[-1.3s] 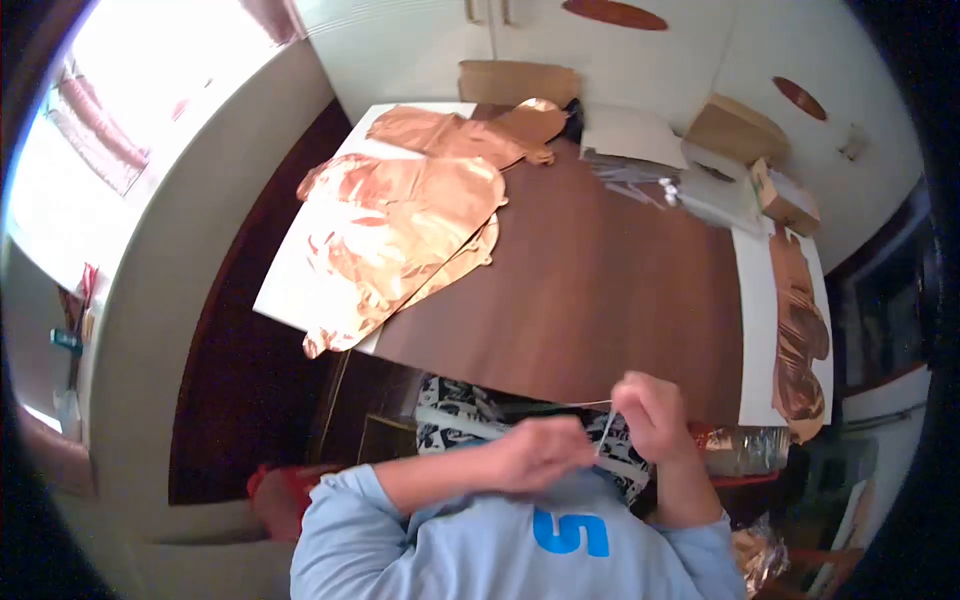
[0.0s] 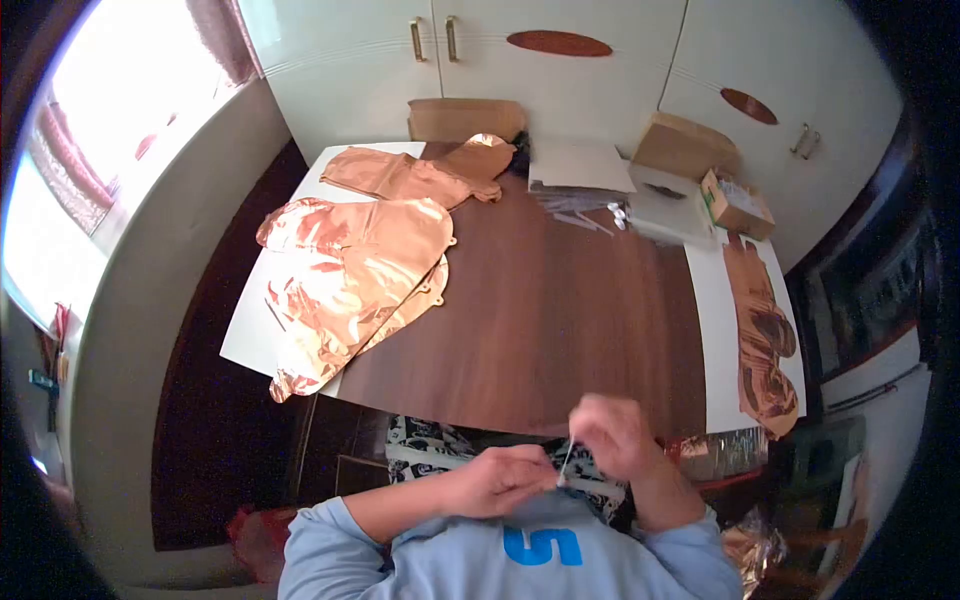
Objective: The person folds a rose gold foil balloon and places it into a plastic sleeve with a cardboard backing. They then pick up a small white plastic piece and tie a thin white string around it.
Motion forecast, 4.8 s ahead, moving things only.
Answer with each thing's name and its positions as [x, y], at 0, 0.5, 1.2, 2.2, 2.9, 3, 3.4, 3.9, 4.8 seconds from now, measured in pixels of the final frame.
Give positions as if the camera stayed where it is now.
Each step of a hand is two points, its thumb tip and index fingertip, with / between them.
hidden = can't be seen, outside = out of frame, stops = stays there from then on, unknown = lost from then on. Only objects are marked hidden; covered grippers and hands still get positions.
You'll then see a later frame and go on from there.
thin white string coil: [564, 471] [563, 461] [541, 414] [537, 419] [562, 471] [536, 419] [563, 452] [542, 412] [551, 435]
left hand: [544, 490]/[560, 484] [545, 473]/[560, 470] [527, 420]/[543, 410] [529, 434]/[549, 423] [542, 473]/[563, 469] [523, 432]/[539, 422] [551, 462]/[565, 456] [538, 422]/[551, 414] [548, 442]/[553, 443]
right hand: [558, 435]/[558, 437] [578, 438]/[577, 439] [542, 490]/[546, 488] [540, 465]/[543, 469] [567, 434]/[566, 438] [535, 486]/[537, 486] [576, 415]/[578, 416] [550, 432]/[548, 434] [563, 446]/[559, 430]

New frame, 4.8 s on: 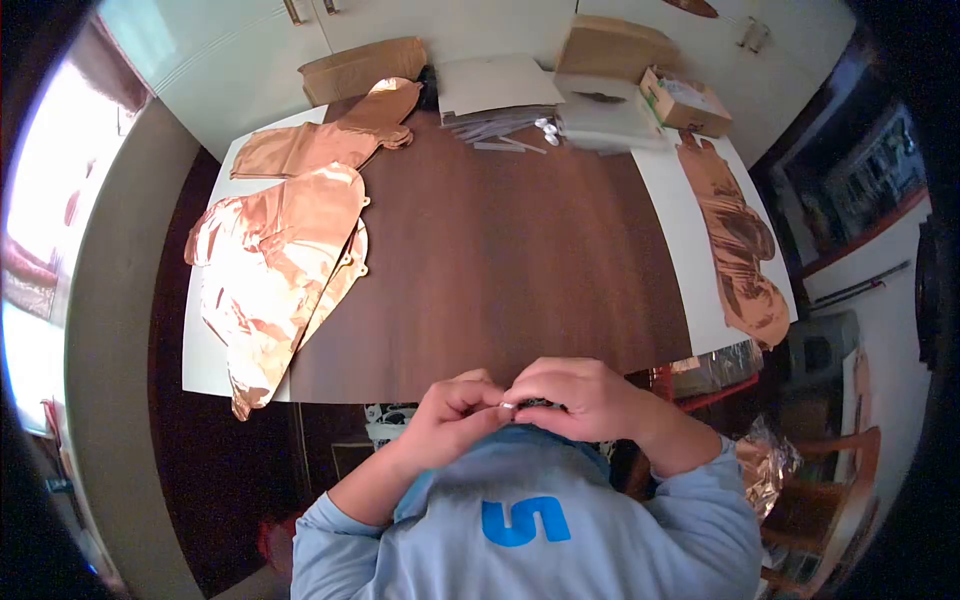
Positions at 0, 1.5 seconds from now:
thin white string coil: [507, 405] [534, 386]
left hand: [506, 412]/[513, 411] [529, 398]/[541, 395]
right hand: [522, 417]/[512, 401] [544, 403]/[545, 384]

